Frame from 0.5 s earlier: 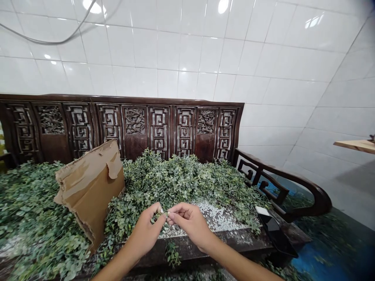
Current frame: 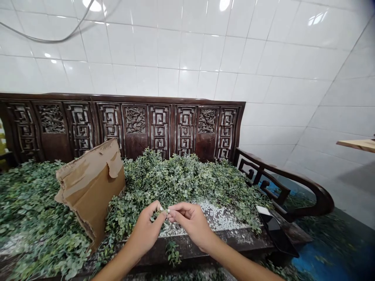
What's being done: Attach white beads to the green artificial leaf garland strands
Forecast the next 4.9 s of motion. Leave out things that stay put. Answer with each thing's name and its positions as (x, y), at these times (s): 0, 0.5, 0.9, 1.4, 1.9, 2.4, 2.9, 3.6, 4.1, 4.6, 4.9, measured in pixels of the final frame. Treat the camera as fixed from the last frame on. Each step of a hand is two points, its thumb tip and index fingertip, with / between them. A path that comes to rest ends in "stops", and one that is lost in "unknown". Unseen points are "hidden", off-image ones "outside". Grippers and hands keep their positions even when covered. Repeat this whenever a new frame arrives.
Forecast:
small white bead: hidden hidden hidden hidden hidden hidden hidden hidden (176, 205) (170, 211) (171, 208)
left hand: (165, 210)/(159, 216) (163, 211)/(157, 217) (163, 212)/(156, 219) (163, 213)/(157, 221) (163, 210)/(157, 219) (164, 211)/(158, 221) (166, 205)/(164, 213) (168, 207)/(163, 214) (166, 211)/(167, 212) (171, 215)/(171, 222) (169, 205)/(168, 213)
right hand: (170, 212)/(167, 210) (167, 212)/(166, 211) (166, 212)/(165, 212) (167, 213)/(163, 214) (166, 211)/(162, 211) (168, 213)/(162, 213) (173, 206)/(171, 204) (183, 205)/(183, 216) (179, 210)/(175, 210) (172, 209)/(169, 210) (172, 206)/(170, 211)

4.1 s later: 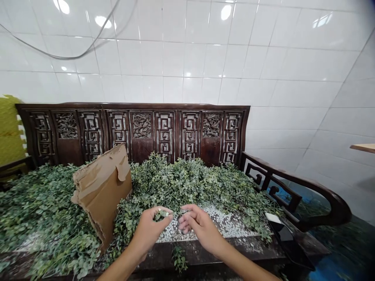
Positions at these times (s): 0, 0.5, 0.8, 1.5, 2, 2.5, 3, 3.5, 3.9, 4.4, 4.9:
green artificial leaf sprig: (179, 258) (179, 258) (179, 258) (179, 258) (179, 258) (179, 258) (179, 258) (179, 258) (179, 258) (176, 234) (174, 215)
small white bead: (181, 208) (175, 214) (176, 211) (173, 208) (172, 208) (173, 207) (173, 208) hidden hidden hidden hidden
left hand: (172, 214)/(172, 215) (176, 218)/(177, 225) (174, 208)/(174, 217) (173, 207)/(174, 214) (172, 207)/(172, 213) (173, 208)/(173, 213) (174, 207)/(175, 212) (176, 219)/(173, 224) (169, 259)/(176, 243) (174, 240)/(175, 235) (174, 212)/(179, 209)
right hand: (184, 214)/(180, 214) (178, 213)/(175, 213) (178, 210)/(176, 214) (175, 205)/(174, 210) (175, 208)/(173, 212) (175, 208)/(172, 211) (175, 209)/(170, 210) (179, 214)/(173, 215) (199, 237)/(190, 231) (201, 230)/(194, 231) (182, 213)/(180, 215)

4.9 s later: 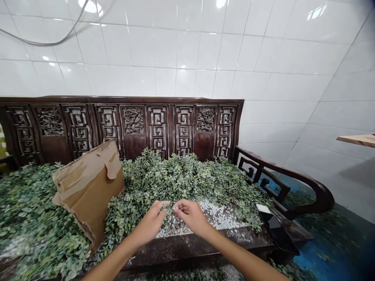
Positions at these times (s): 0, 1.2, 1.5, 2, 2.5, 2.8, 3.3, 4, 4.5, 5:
green artificial leaf sprig: (166, 212) (162, 217) (165, 227) (168, 233) (166, 235) (167, 237) (168, 240) (161, 215) (160, 218) (155, 215)
small white bead: (175, 208) (168, 207) (169, 210) (171, 216) (170, 220) (171, 222) (172, 224) hidden hidden hidden
left hand: (167, 208)/(172, 205) (166, 207)/(165, 219) (168, 211)/(166, 228) (168, 216)/(165, 233) (169, 217)/(164, 236) (171, 221)/(171, 239) (172, 222)/(175, 241) (168, 215)/(166, 220) (164, 211)/(163, 222) (161, 214)/(158, 215)
right hand: (175, 209)/(173, 211) (169, 207)/(169, 207) (170, 211)/(170, 211) (171, 215)/(171, 215) (170, 218)/(170, 218) (172, 220)/(171, 220) (172, 220)/(172, 221) (171, 198)/(173, 200) (170, 206)/(170, 209) (169, 206)/(170, 211)

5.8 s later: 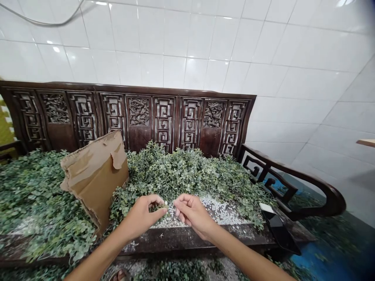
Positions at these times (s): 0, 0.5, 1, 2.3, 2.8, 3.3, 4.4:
green artificial leaf sprig: (157, 208) (162, 214) (166, 216) (167, 221) (168, 221) (160, 207) (160, 207)
small white bead: (174, 203) (170, 204) (173, 209) (175, 212) (175, 211) hidden hidden
left hand: (168, 207)/(166, 211) (171, 207)/(167, 215) (173, 207)/(168, 215) (177, 210)/(170, 218) (178, 210)/(172, 217) (172, 201)/(163, 205) (173, 207)/(172, 213)
right hand: (174, 200)/(175, 207) (172, 206)/(169, 206) (175, 209)/(173, 210) (176, 212)/(176, 213) (175, 213)/(176, 214) (175, 201)/(176, 203) (174, 206)/(173, 206)

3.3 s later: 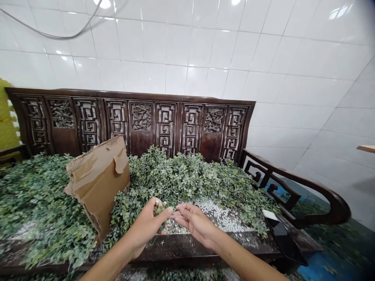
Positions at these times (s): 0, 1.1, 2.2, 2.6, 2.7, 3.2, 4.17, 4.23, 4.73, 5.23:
left hand: (174, 207)/(165, 211) (175, 213)/(174, 218) (174, 210)/(174, 219) (172, 210)/(170, 219) (172, 210)/(170, 220) (172, 210)/(170, 219) (172, 266)/(176, 240) (165, 245)/(168, 228) (151, 219)/(161, 216) (156, 208)/(159, 209)
right hand: (177, 207)/(178, 209) (177, 211)/(175, 212) (174, 211)/(172, 214) (173, 210)/(170, 214) (173, 210)/(170, 213) (173, 210)/(169, 213) (194, 244)/(189, 248) (198, 240)/(194, 245) (215, 227)/(212, 229) (215, 229)/(208, 227)

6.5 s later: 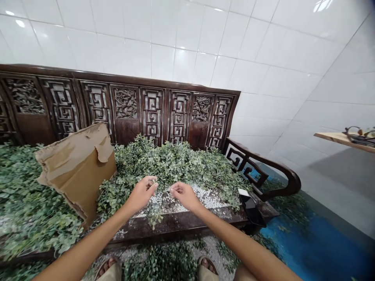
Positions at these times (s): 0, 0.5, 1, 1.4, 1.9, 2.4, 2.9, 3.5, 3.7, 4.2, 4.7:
green artificial leaf sprig: (154, 208) (156, 222) (145, 234) (142, 236) (143, 235) (145, 236) (147, 237) (146, 239) (147, 235) (154, 213) (153, 210)
small white bead: (171, 189) (164, 186) (161, 191) (161, 197) (163, 201) (164, 204) (167, 210) (166, 214) (162, 205) hidden hidden
left hand: (159, 183)/(158, 178) (163, 194)/(161, 204) (161, 193)/(160, 206) (160, 197)/(153, 211) (160, 200)/(153, 215) (163, 203)/(155, 218) (166, 211)/(157, 226) (165, 213)/(157, 225) (164, 203)/(159, 214) (157, 203)/(150, 191) (151, 189)/(148, 187)
right hand: (169, 189)/(169, 190) (164, 186)/(163, 186) (164, 192)/(161, 191) (162, 196)/(161, 196) (164, 199)/(162, 198) (165, 202)/(165, 201) (168, 210)/(166, 209) (166, 214)/(166, 213) (163, 203)/(164, 205) (164, 202)/(169, 209) (159, 202)/(158, 199)

